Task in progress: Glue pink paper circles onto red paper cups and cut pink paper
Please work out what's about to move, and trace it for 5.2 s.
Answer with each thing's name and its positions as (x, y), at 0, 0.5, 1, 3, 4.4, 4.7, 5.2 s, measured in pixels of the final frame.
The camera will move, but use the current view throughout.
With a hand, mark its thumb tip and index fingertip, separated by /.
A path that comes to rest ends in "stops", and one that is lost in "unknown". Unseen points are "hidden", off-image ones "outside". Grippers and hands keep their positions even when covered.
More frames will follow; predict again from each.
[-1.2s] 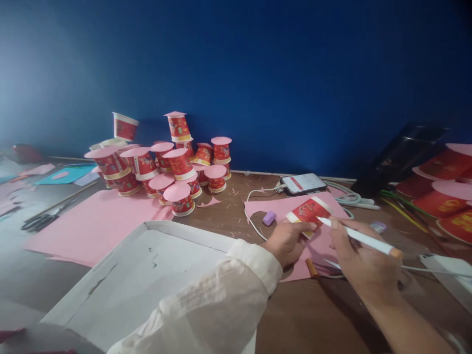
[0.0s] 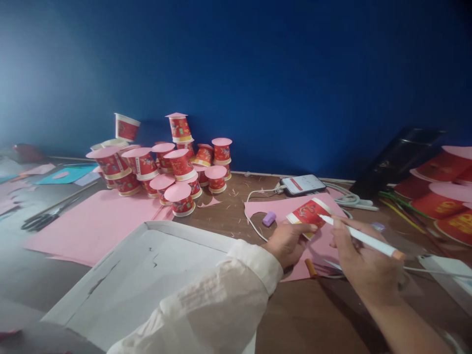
left hand: (325, 228)/(312, 213) (322, 227)/(312, 214) (320, 225)/(311, 213) (319, 217)/(310, 213) stops

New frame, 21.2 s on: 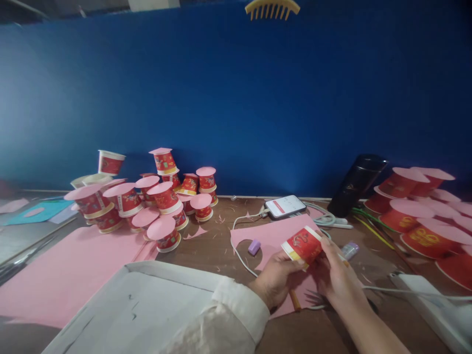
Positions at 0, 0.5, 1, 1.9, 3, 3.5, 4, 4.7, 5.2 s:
red paper cup: (304, 247) (303, 235) (318, 240) (317, 245) (295, 247) (282, 232) (283, 236) stops
white marker with orange end: (336, 249) hidden hidden (349, 249) (340, 254) (348, 252) (344, 256) (321, 273) (325, 266)
purple cap: (254, 247) (254, 247) (254, 247) (254, 247) (254, 247) (255, 245) (256, 243) (273, 255) (270, 252)
left hand: (313, 264)/(310, 251) (307, 269)/(312, 244) (298, 275)/(311, 248) (276, 233)/(315, 264) (306, 270)/(284, 231) (287, 234)/(271, 214) (254, 240)/(249, 237) (273, 256)/(273, 260) (266, 254)/(264, 257)

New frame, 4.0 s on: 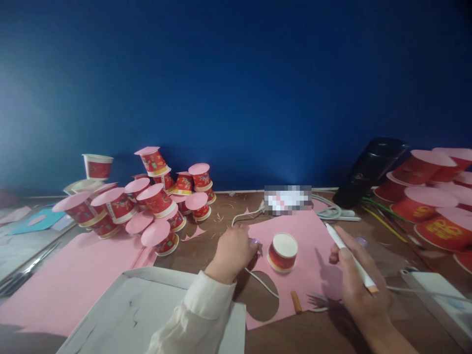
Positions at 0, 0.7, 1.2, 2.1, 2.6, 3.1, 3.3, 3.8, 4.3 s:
white marker with orange end: (351, 258) (325, 281) (329, 271) (336, 259) (346, 254) (349, 254) (347, 261) (340, 264) (332, 264)
purple cap: (255, 243) (272, 260) (268, 258) (253, 254) (244, 244) stops
orange marker cap: (296, 302) (296, 302) (296, 302) (296, 302) (298, 289) (300, 275) (301, 270) (298, 260) hidden
left hand: (253, 240)/(249, 235) (271, 260)/(272, 265) (265, 259)/(262, 262) (244, 253)/(249, 250) (293, 298)/(300, 301) unknown
right hand: (340, 248)/(332, 228) (315, 269)/(310, 275) (318, 261)/(317, 266) (328, 252)/(326, 255) (341, 246)/(340, 253) (346, 246)/(348, 259) (344, 250)/(339, 257) (335, 255)/(333, 265) (324, 260)/(326, 266)

